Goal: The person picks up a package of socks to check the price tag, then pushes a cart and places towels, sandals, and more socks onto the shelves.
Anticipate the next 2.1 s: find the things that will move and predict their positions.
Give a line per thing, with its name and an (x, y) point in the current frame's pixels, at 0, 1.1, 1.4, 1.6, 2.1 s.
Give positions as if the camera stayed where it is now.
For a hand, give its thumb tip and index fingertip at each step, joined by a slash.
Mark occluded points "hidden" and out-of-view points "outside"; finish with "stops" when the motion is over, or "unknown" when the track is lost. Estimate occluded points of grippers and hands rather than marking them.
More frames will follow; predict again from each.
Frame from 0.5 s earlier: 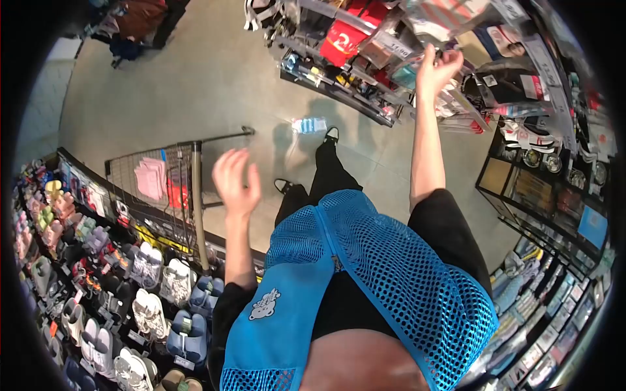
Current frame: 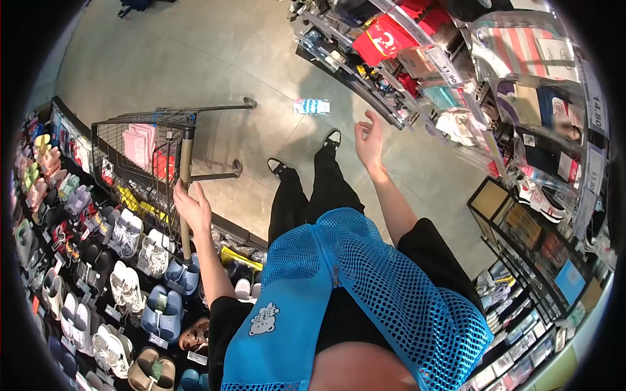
left hand: (196, 183)/(178, 180) (304, 110)/(299, 97) (301, 113)/(299, 105) stops
right hand: (358, 126)/(369, 112) (332, 114)/(337, 108) (324, 114)/(324, 106) (316, 109)/(314, 95) (309, 112)/(307, 110)

